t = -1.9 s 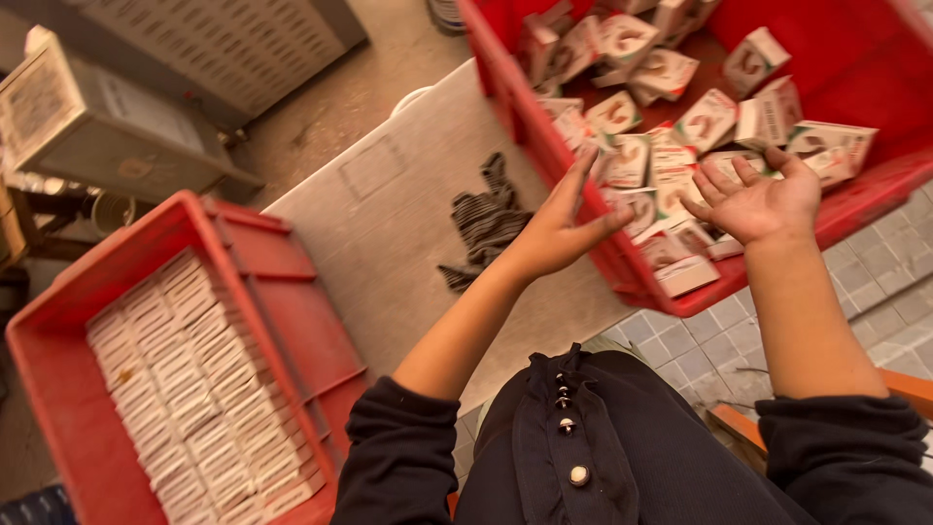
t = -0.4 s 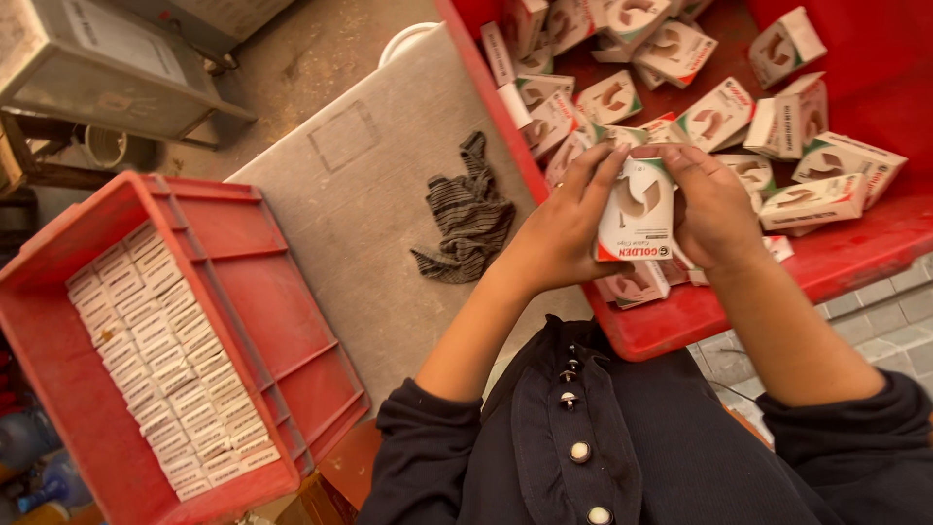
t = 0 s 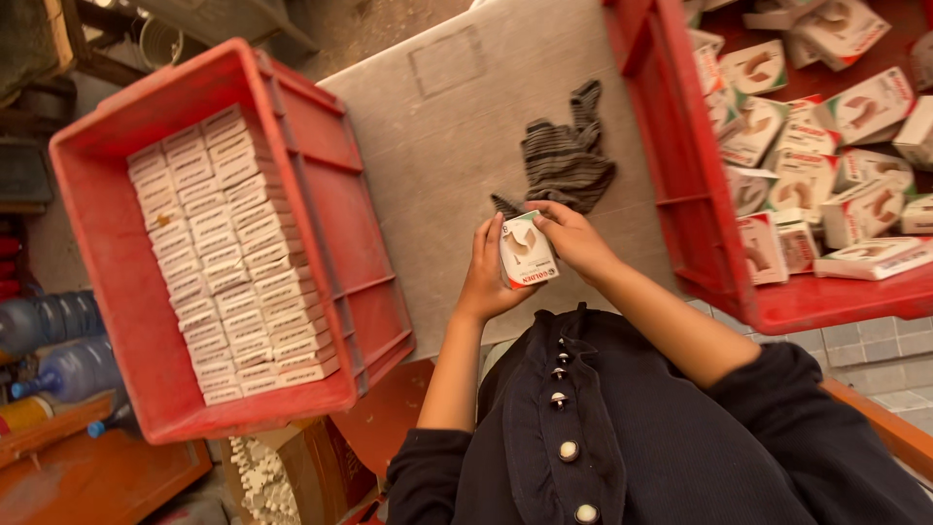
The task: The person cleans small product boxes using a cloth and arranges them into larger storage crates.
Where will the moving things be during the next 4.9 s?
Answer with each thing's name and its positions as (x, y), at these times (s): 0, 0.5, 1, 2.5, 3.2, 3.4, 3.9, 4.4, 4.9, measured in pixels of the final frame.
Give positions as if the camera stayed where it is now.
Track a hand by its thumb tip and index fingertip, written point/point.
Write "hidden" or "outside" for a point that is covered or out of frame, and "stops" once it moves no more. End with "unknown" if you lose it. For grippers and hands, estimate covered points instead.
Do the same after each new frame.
dark striped cloth: (566, 160) (564, 186) (536, 228) (562, 216) (541, 236) (538, 235) (545, 230) (532, 241) (570, 221)
small white product box: (526, 251) (476, 270) (462, 277) (473, 275) (462, 282) (467, 287) (477, 280) (473, 274) (461, 278)
left hand: (546, 291)/(505, 218) (492, 308)/(460, 242) (482, 309)/(456, 240) (480, 311)/(449, 242) (481, 309)/(443, 241) (483, 313)/(445, 243) (483, 313)/(449, 243) (483, 313)/(444, 245) (486, 311)/(437, 240)
right hand: (537, 220)/(527, 205) (525, 265)/(513, 248) (457, 308)/(448, 267) (478, 248)/(493, 244) (452, 295)/(451, 264) (459, 300)/(452, 271) (468, 264)/(463, 259) (461, 310)/(460, 297) (509, 243)/(498, 233)

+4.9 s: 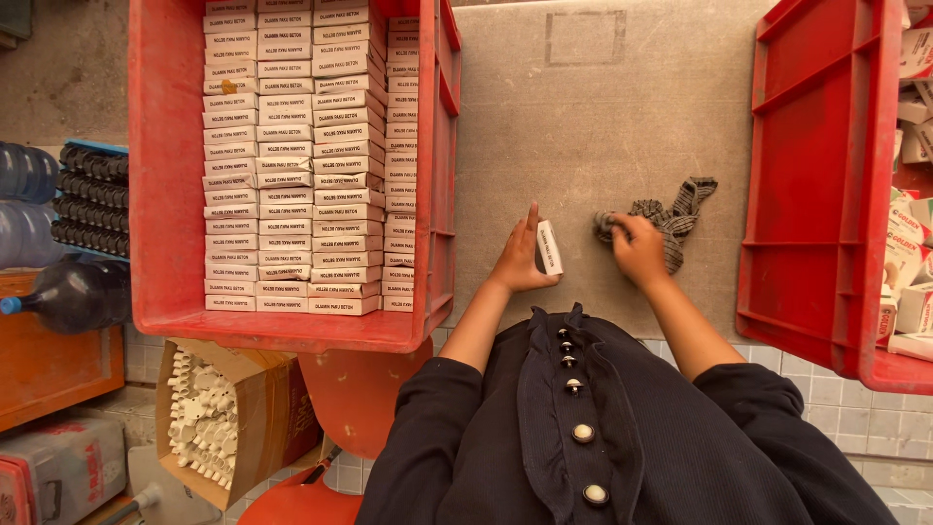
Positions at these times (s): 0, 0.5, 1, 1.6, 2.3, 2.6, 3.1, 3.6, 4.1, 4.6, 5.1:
dark striped cloth: (659, 227) (628, 231) (628, 230) (704, 217) (652, 229) (650, 226) (646, 231) (653, 227) (637, 239) (638, 239) (633, 245)
left hand: (560, 289)/(539, 201) (567, 283)/(538, 197) (570, 285)/(549, 196) (567, 297)/(571, 213) (557, 292)/(553, 210) (556, 293)/(544, 210) (556, 287)/(535, 208) (554, 292)/(531, 209) (565, 286)/(541, 200) (568, 286)/(536, 199) (562, 299)/(566, 211)
right hand: (605, 228)/(598, 215) (544, 254)/(538, 219) (555, 236)/(546, 212) (625, 238)/(620, 228) (542, 281)/(544, 239) (545, 281)/(538, 244) (527, 281)/(522, 239) (561, 249)/(551, 225) (577, 279)/(538, 265) (572, 272)/(533, 262) (626, 223)/(597, 213)

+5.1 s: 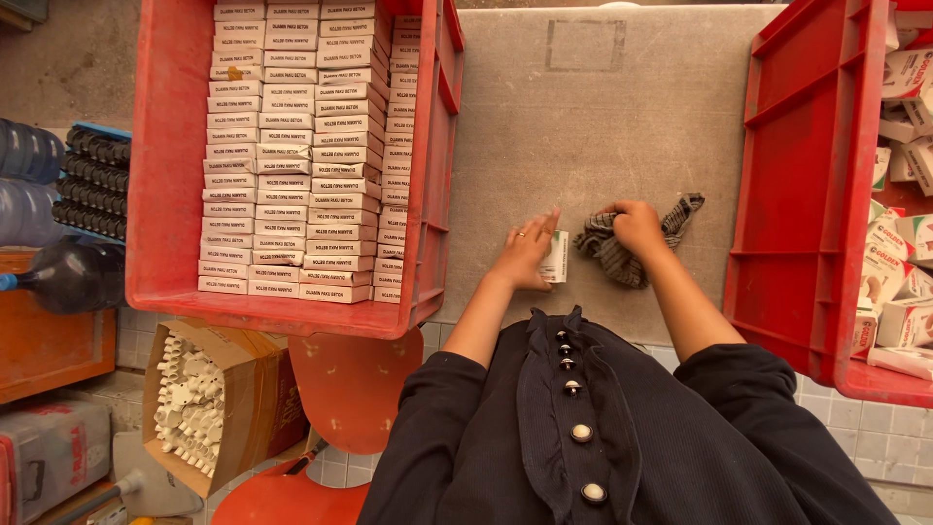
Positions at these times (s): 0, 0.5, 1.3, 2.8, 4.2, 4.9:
dark striped cloth: (624, 251) (632, 247) (642, 247) (652, 234) stops
small white product box: (554, 257) (556, 253) (552, 260) outside outside outside
left hand: (552, 300)/(559, 212) (546, 297)/(549, 215) (546, 298)/(545, 216) outside (390, 42)/outside outside
right hand: (618, 228)/(590, 217) (560, 313)/(539, 284) (552, 258)/(555, 227) outside (341, 48)/(345, 29) outside

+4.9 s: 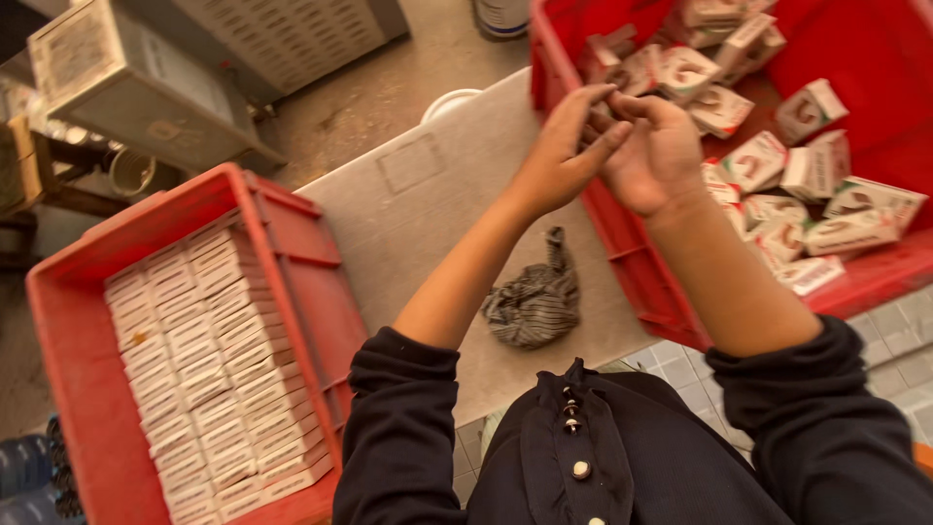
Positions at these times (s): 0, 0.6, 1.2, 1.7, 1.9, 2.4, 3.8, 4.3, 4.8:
dark striped cloth: (535, 300) (535, 300) (535, 300) (535, 300) (535, 300) (525, 303) (511, 316) (507, 325) (506, 326)
small white product box: hidden hidden (745, 227) (472, 343) (449, 356) (447, 358) (435, 367) (440, 360) (440, 355)
left hand: (621, 137)/(614, 96) (711, 313)/(697, 275) (726, 227)/(717, 203) (476, 352)/(472, 348) (462, 370)/(448, 373) (456, 391)/(443, 325) (462, 401)/(419, 323) (461, 396)/(417, 323) (460, 394)/(413, 326)
right hand: (617, 111)/(605, 105) (711, 276)/(701, 256) (787, 203)/(758, 187) (469, 328)/(456, 301) (453, 346)/(435, 322) (479, 335)/(452, 319) (438, 384)/(424, 339) (441, 405)/(424, 360) (450, 406)/(426, 375)

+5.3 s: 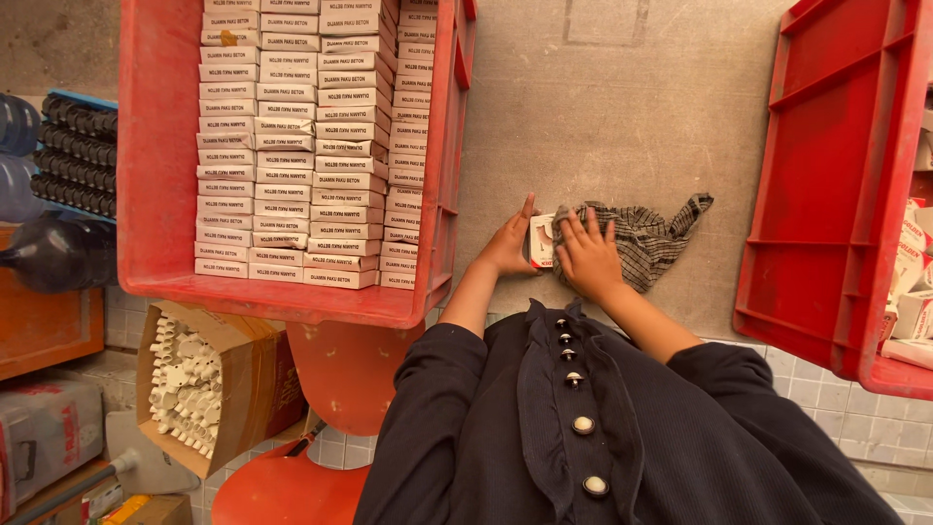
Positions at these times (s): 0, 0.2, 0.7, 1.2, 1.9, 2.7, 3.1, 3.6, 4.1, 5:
dark striped cloth: (643, 242) (635, 242) (647, 252) (674, 235) (667, 238) (644, 257) (658, 245) (649, 243) (651, 240) (661, 240)
small white product box: (544, 241) (547, 233) (554, 242) (578, 240) (577, 247) (558, 246) (557, 239) (552, 238) (554, 234) (574, 225)
left hand: (546, 284)/(538, 190) (545, 280)/(538, 190) (566, 284)/(545, 192) (587, 286)/(573, 190) (587, 285)/(593, 203) (553, 289)/(566, 205) (554, 281)/(554, 202) (550, 277)/(543, 197) (552, 276)/(541, 196) (583, 275)/(577, 182)
right hand: (546, 253)/(546, 221) (526, 271)/(514, 244) (624, 221)/(622, 202) (572, 260)/(575, 220) (562, 280)/(560, 234) (611, 222)/(607, 209) (560, 294)/(546, 259) (540, 296)/(521, 266) (569, 278)/(536, 258) (583, 259)/(553, 235)

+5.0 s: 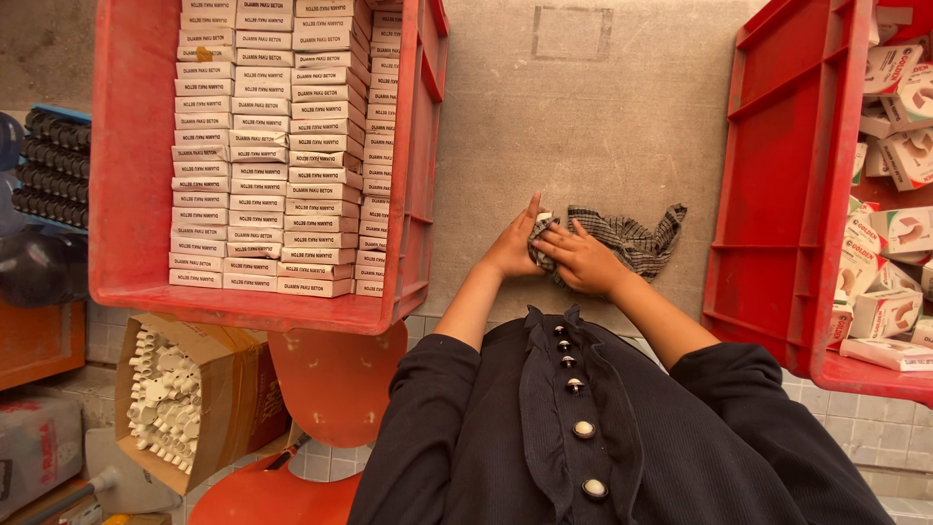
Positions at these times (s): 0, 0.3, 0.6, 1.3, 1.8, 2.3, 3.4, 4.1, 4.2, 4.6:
dark striped cloth: (624, 244) (622, 245) (623, 248) (621, 246) (620, 247) (614, 252) (584, 190) stops
small white product box: (542, 230) (544, 229) (543, 243) (534, 247) (522, 248) (528, 246) (379, 131) outside outside outside
left hand: (553, 279)/(543, 188) (557, 281)/(544, 187) (560, 281)/(537, 186) (535, 287)/(536, 204) (527, 294)/(523, 207) (527, 291)/(523, 207) (413, 193)/(309, 130) outside outside outside
right hand: (552, 263)/(522, 241) (554, 270)/(525, 243) (558, 243)/(527, 217) (544, 284)/(513, 254) (516, 292)/(503, 257) (511, 298)/(493, 270) (452, 148)/(436, 128) outside outside outside

